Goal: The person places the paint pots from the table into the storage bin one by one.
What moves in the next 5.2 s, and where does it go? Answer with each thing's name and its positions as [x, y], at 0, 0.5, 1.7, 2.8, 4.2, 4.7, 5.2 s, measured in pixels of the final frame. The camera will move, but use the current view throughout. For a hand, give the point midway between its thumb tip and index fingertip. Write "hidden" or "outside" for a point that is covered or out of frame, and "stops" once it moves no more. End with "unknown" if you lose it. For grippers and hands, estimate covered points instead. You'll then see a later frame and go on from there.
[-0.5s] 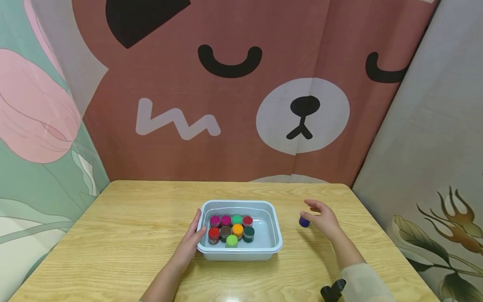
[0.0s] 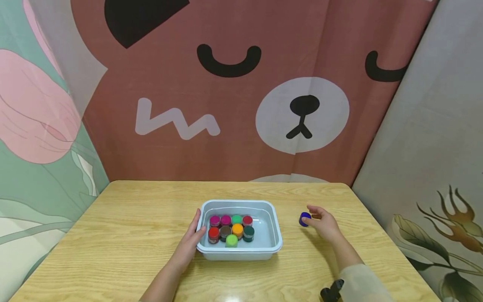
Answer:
blue paint pot: [305, 219] [305, 219] [299, 209] [275, 203] [246, 225] [244, 230] [243, 233]
right hand: [307, 213] [307, 216] [300, 206] [275, 199] [246, 225] [244, 231] [243, 235]

